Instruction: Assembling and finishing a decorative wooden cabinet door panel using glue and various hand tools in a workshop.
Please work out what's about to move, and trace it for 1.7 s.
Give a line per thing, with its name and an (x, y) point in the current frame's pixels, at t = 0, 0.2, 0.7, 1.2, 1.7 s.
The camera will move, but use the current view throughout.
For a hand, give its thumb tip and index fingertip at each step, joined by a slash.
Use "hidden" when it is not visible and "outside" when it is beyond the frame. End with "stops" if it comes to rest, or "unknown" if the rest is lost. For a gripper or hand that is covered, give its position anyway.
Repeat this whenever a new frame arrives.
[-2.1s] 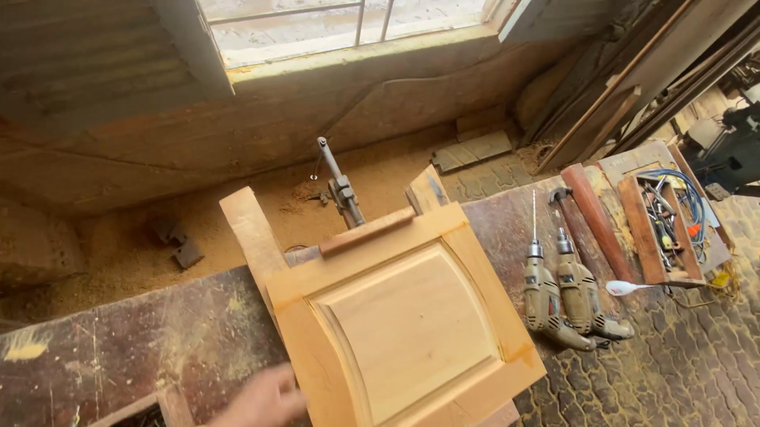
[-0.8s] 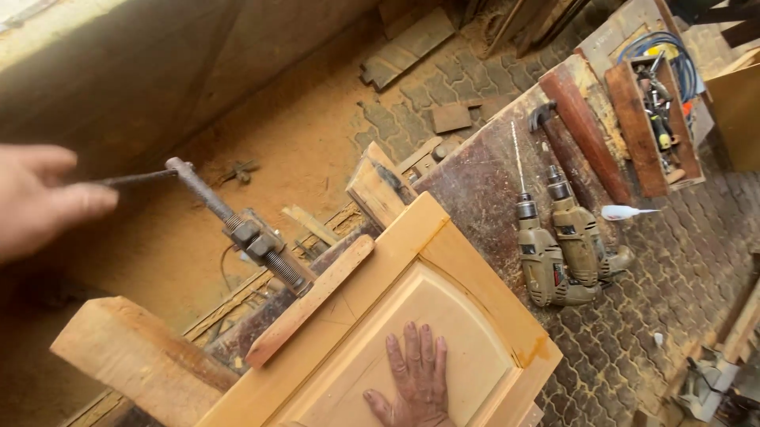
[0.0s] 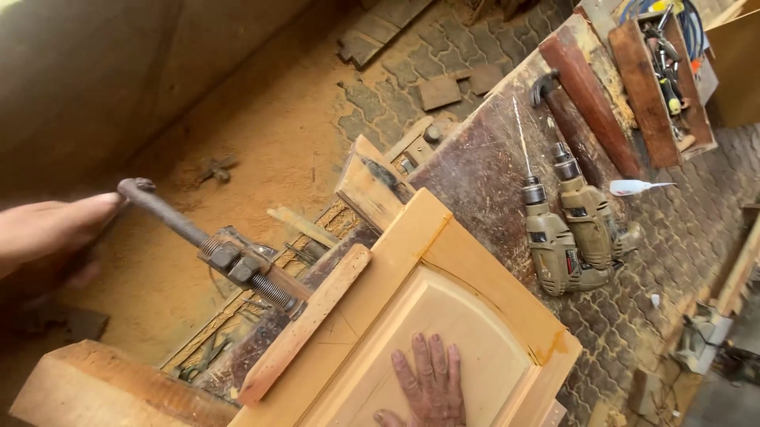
wooden cabinet door panel: (422, 362) (422, 362) (422, 362) (422, 362) (393, 365)
long bar clamp with screw handle: (235, 259) (225, 272) (221, 279) stops
left hand: (79, 194)/(101, 216) (1, 145)/(38, 171) (101, 201)/(122, 236) outside outside
right hand: (376, 411)/(398, 350) (379, 413)/(397, 352) (378, 419)/(398, 355) (379, 421)/(401, 361) (481, 292)/(496, 264)

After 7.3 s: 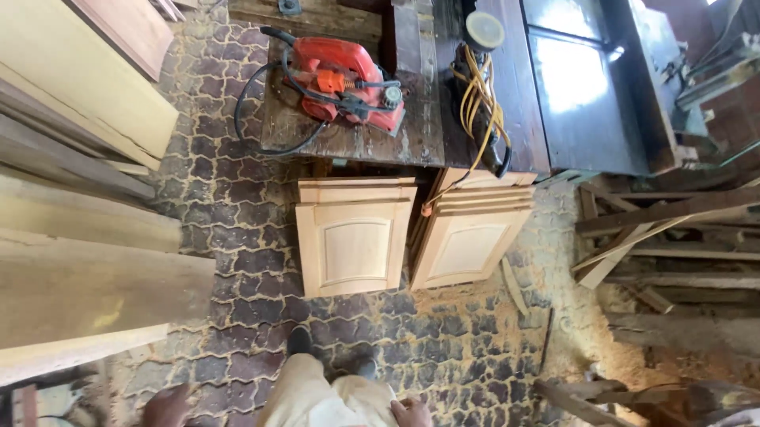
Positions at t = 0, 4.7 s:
left hand: (187, 383)/(184, 389) outside
right hand: (393, 402)/(402, 404) outside

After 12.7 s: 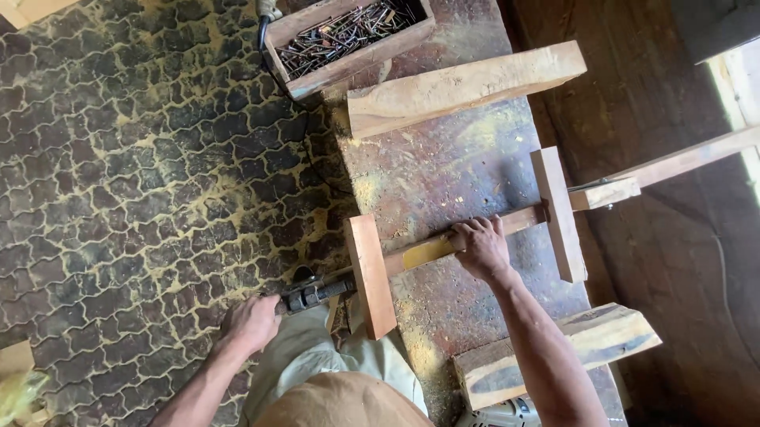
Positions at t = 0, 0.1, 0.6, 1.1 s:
long bar clamp with screw handle: (513, 222) (510, 227) (498, 225) (502, 226)
short reddish wooden block: (372, 275) (372, 275) (418, 278) (483, 319)
left hand: (279, 316)/(276, 299) (282, 320)/(278, 306) (284, 311)/(280, 293) (282, 296)/(276, 285)
right hand: (455, 256)/(451, 227) (429, 270)/(432, 231) (403, 322)/(433, 283) (456, 338)/(489, 331)

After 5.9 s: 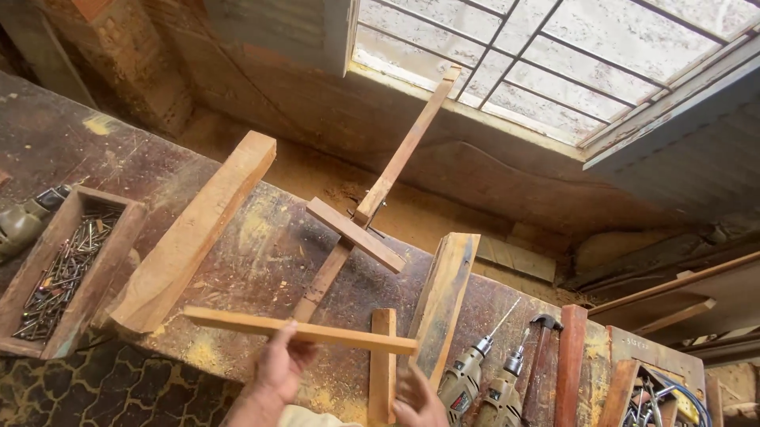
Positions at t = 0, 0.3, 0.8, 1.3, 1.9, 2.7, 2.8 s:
pale pinkish wooden slat: (355, 235) (355, 235) (355, 235) (355, 218) (354, 217) (365, 222) (365, 222)
flat yellowish wooden strip: (300, 331) (327, 336) (322, 304) (330, 278) (330, 276) (313, 299) (316, 296)
left hand: (296, 325)/(302, 328) (315, 369)/(313, 375) (299, 353)/(285, 339) (316, 320)/(301, 308) (317, 317)/(305, 310) (281, 374)/(261, 367) (284, 384)/(266, 367)

